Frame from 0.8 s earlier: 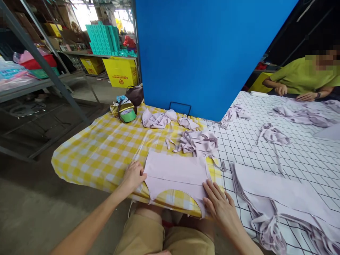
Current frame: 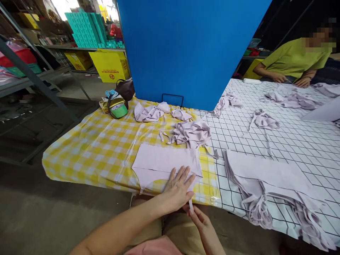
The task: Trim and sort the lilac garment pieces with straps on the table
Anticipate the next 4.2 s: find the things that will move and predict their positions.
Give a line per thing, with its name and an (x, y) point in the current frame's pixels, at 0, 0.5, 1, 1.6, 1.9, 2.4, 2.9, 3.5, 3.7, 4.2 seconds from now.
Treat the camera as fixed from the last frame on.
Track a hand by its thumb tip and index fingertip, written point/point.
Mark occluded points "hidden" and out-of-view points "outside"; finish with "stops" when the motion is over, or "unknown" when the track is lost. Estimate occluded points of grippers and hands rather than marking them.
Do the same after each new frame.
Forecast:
lilac camisole with straps: (166, 162) (165, 162) (165, 163) (164, 163) (164, 163) (163, 162) (163, 158) stops
left hand: (194, 193)/(195, 176) (195, 194)/(195, 175) (195, 194)/(194, 176) (193, 187)/(194, 187) (190, 186)/(188, 192) (182, 180)/(182, 182) (178, 169)/(179, 171) stops

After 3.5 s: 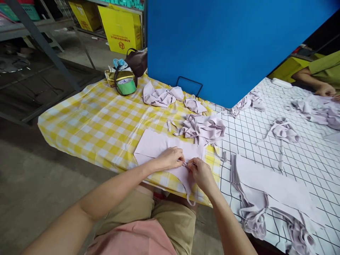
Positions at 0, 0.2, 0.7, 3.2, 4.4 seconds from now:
lilac camisole with straps: (167, 147) (167, 146) (167, 147) (161, 163) (166, 156)
right hand: (191, 163)/(191, 169) (191, 164)/(189, 168) (189, 163)/(187, 167) (176, 234)/(172, 225) (155, 176)/(151, 172)

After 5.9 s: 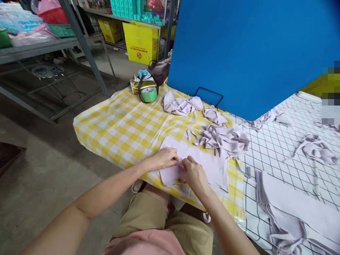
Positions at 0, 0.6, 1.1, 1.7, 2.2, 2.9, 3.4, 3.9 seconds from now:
lilac camisole with straps: (194, 159) (196, 160) (194, 164) (190, 165) (207, 164) (202, 184) (196, 189) (268, 236)
left hand: (178, 163)/(178, 164) (177, 162)/(177, 165) (174, 165)/(177, 166) (166, 140)/(165, 138) (176, 135)/(169, 135) (160, 175)/(165, 175) (150, 184)/(155, 188) (172, 160)/(162, 157)
right hand: (187, 166)/(182, 168) (186, 166)/(181, 167) (179, 177)/(180, 172) (221, 172)/(221, 168) (241, 165)/(241, 165) (240, 215)/(238, 217) (235, 224)/(224, 217) outside/(329, 228)

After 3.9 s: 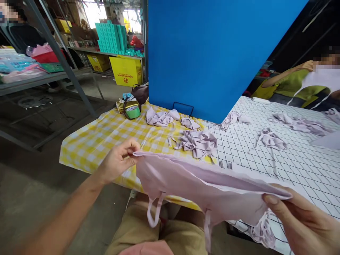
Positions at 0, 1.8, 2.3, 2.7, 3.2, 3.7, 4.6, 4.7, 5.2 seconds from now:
lilac camisole with straps: (199, 188) outside (276, 197) (266, 192) (278, 196) stops
lilac camisole with straps: hidden hidden hidden (195, 143) (201, 144) (203, 133) (184, 165) (181, 176) (184, 184)
left hand: (143, 155)/(137, 155) (272, 167)/(266, 171) (236, 168)/(240, 164) (235, 168)/(238, 161) (200, 137)/(201, 132) (193, 119)/(196, 121) (169, 172)/(171, 173) (172, 193)/(170, 191) (185, 173)/(188, 169)

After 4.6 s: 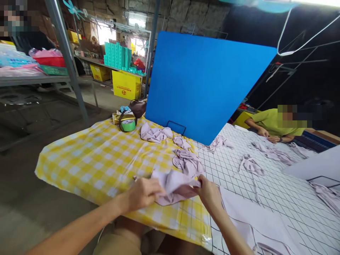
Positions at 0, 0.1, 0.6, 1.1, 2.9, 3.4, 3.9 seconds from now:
lilac camisole with straps: (174, 186) (170, 197) (172, 207) (167, 207) (192, 186) (184, 222) (183, 222)
left hand: (160, 193)/(161, 194) (160, 218)/(159, 215) (175, 195)/(178, 191) (178, 194)/(176, 194) (136, 155)/(123, 151) (133, 176)/(127, 177) (131, 193)/(127, 195)
right hand: (200, 187)/(198, 185) (200, 200)/(197, 197) (197, 214)/(197, 219) (194, 223)/(192, 221) unknown

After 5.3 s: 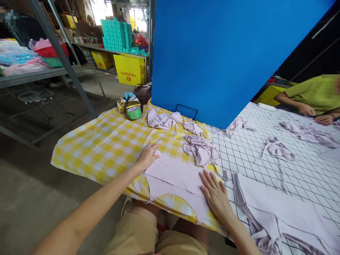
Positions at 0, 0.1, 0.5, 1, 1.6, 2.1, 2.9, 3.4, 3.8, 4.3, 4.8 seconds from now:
lilac camisole with straps: (178, 180) (178, 181) (183, 183) (183, 185) (172, 176) (175, 178) (180, 182) (180, 180) (176, 175) (173, 171) (171, 171)
left hand: (158, 156)/(159, 144) (160, 158)/(161, 145) (173, 185)/(176, 168) (170, 186)/(170, 169) (201, 211)/(202, 186) unknown
right hand: (201, 185)/(199, 173) (203, 187)/(202, 175) (208, 190)/(208, 179) (214, 207)/(211, 205) (201, 254)/outside unknown

